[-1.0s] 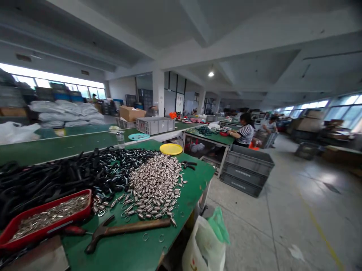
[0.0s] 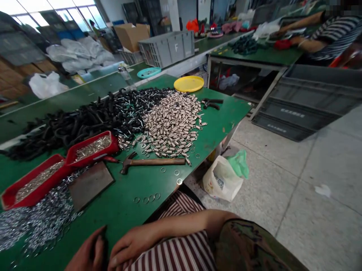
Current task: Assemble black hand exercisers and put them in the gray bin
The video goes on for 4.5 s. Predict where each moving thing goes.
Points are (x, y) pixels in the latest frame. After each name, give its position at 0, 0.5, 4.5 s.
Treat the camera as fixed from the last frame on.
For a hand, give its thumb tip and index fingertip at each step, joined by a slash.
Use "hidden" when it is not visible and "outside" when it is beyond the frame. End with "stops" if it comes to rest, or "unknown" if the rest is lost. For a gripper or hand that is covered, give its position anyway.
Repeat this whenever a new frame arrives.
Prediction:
right hand: (110, 269)/outside (111, 263)/outside (112, 217)/(111, 219)

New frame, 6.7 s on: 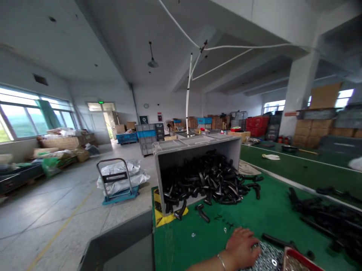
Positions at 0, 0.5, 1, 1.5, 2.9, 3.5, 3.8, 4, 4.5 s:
left hand: (263, 255)/(261, 244) outside/(266, 256) outside outside unknown

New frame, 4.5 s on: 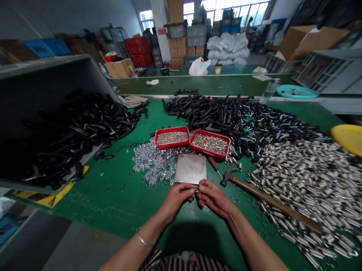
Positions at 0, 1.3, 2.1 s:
silver metal spring: (197, 191) (190, 190) (201, 183)
black plastic handle: hidden (70, 168) (183, 178)
left hand: (196, 190)/(196, 188) (80, 178)/(87, 175) (182, 187)/(183, 172)
right hand: (201, 187)/(200, 188) (188, 192)/(189, 187) (199, 183)/(201, 180)

